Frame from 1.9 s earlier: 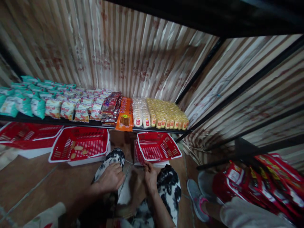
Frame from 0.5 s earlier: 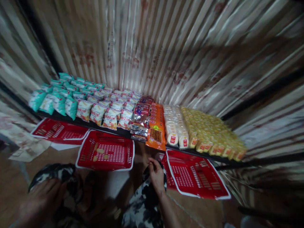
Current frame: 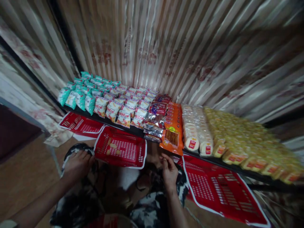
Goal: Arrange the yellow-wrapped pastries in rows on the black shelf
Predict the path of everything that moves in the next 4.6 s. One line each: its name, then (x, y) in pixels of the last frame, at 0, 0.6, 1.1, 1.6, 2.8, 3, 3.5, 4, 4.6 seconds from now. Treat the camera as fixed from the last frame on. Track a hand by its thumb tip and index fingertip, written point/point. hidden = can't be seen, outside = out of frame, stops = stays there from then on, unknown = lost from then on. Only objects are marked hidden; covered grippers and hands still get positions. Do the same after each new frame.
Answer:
left hand: (92, 157)/(88, 161) (96, 147)/(99, 140) (112, 135)/(116, 128) (126, 134)/(131, 128) (155, 157)/(158, 153) (156, 157)/(159, 151) (151, 147)/(153, 142) (185, 156)/(190, 147) (206, 148)/(208, 137)
right hand: (163, 158)/(162, 154) (145, 149)/(144, 145) (143, 143)/(142, 140) (160, 135)/(160, 131) (186, 129)/(186, 122) (186, 130)/(185, 123) (186, 129)/(185, 123) (198, 127)/(198, 120) (221, 127)/(225, 123)

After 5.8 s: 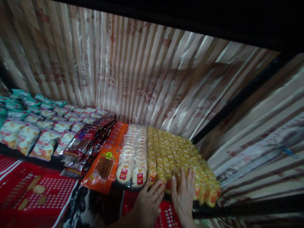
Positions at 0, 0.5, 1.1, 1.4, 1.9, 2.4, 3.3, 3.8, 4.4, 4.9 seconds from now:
left hand: (164, 210)/(165, 193) (161, 206)/(165, 191) (160, 206)/(165, 191) (160, 204)/(165, 191) (161, 201)/(166, 192) (168, 213)/(172, 205) (170, 202)/(173, 194) (162, 204)/(165, 193) (158, 210)/(161, 199) (149, 206)/(153, 197)
right hand: (174, 178)/(183, 166) (171, 179)/(179, 170) (185, 184)/(199, 181) (182, 181)/(196, 178) (185, 183)/(197, 179) (198, 190)/(216, 192) (195, 185)/(213, 186) (197, 187)/(209, 184) (183, 195)/(195, 189) (164, 195)/(166, 186)

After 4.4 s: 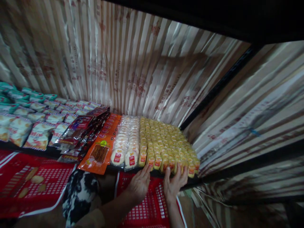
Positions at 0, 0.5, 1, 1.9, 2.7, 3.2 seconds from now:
left hand: (148, 182)/(151, 174) (140, 180)/(143, 173) (129, 177)/(131, 166) (112, 159)/(113, 148) (115, 157)/(116, 147) (115, 146)/(112, 138)
right hand: (168, 169)/(178, 164) (153, 171)/(155, 163) (132, 165)/(129, 157) (127, 163)/(130, 156) (121, 154)/(123, 144) (121, 153)/(123, 143)

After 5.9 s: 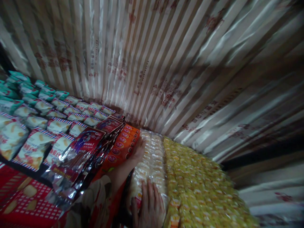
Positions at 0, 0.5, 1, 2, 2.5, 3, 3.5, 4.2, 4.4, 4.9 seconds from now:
orange snack packet: (110, 187) (110, 187) (110, 187) (110, 187) (110, 187) (110, 187) (110, 187) (104, 190) (101, 191) (98, 194)

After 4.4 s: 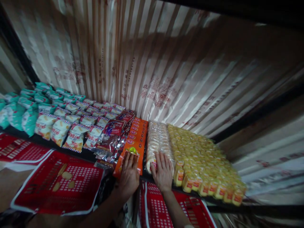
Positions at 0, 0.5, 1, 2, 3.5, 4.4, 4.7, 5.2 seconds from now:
orange snack packet: (130, 161) (129, 162) (131, 160) (132, 157) (131, 153) (134, 158) stops
left hand: (136, 168)/(138, 157) (132, 173)/(135, 166) (134, 168)/(137, 158) (136, 168)/(138, 155) (138, 169)/(135, 158) (58, 174)/(70, 166) (39, 154)/(52, 144) (42, 146)/(54, 137)
right hand: (153, 164)/(157, 153) (154, 165)/(157, 154) (138, 141)/(138, 133) (133, 130)/(135, 126) (136, 125)/(136, 122) (96, 138)/(101, 133) (69, 141)/(73, 136) (66, 140)/(71, 135)

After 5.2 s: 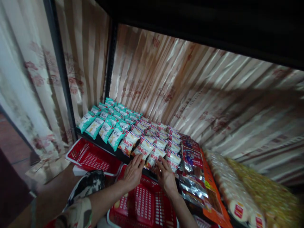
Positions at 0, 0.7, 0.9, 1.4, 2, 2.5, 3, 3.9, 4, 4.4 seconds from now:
dark red and silver foil snack packet: (192, 167) (192, 167) (192, 167) (192, 167) (192, 167) (195, 174) (196, 174) (196, 174) (195, 174) (198, 174)
left hand: (138, 170)/(145, 161) (137, 169)/(144, 162) (137, 169)/(144, 161) (141, 173)/(148, 165) (165, 199)/(168, 188) (188, 183)/(182, 184) (198, 177)/(190, 178) (196, 179)/(186, 173) (196, 179)/(186, 174) (203, 181)/(193, 178)
right hand: (158, 167)/(156, 161) (155, 170)/(154, 161) (153, 170)/(151, 159) (159, 179)/(157, 166) (184, 167)/(187, 159) (192, 167)/(190, 160) (201, 170)/(196, 163) (207, 162)/(210, 156) (204, 160)/(206, 154) (201, 160)/(200, 153)

